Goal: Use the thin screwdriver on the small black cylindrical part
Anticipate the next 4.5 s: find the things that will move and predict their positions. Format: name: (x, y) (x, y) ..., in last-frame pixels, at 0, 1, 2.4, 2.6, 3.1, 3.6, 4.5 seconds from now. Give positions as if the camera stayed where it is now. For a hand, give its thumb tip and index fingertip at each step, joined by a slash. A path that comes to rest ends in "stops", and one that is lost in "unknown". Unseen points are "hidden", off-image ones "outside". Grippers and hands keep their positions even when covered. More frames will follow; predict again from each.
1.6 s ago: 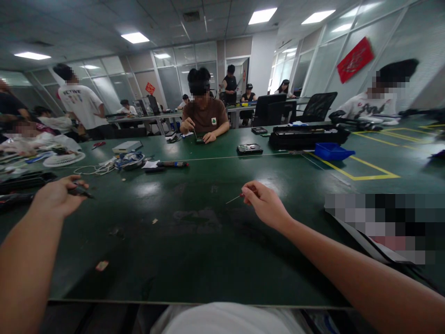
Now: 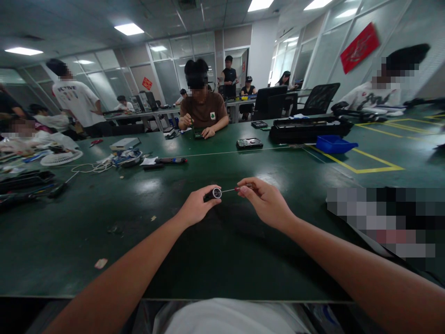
right hand: (242, 188)/(237, 186) (242, 188)/(236, 183) (247, 178)/(245, 183) (244, 181)/(241, 187) (242, 185)/(241, 190) (246, 183)/(244, 188) (247, 183)/(245, 189)

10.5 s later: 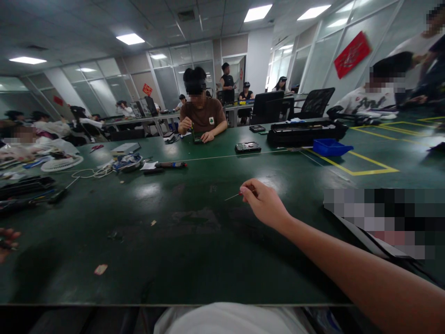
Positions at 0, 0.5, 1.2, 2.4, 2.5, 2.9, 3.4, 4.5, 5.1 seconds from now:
small black cylindrical part with silver rim: hidden (92, 189) (214, 194) (216, 197) stops
right hand: (242, 188)/(241, 192) (243, 188)/(241, 192) (242, 187)/(243, 188) (238, 192)/(246, 200) (237, 193)/(246, 200) (241, 190)/(239, 195) (239, 192)/(235, 196) (239, 195)/(233, 195) (240, 196)/(234, 187)

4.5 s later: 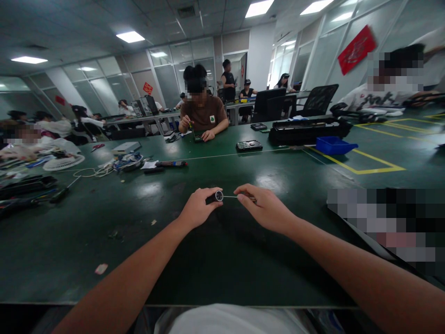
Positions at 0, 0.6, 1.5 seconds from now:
right hand: (240, 195)/(234, 194) (241, 196)/(235, 187) (242, 191)/(236, 184)

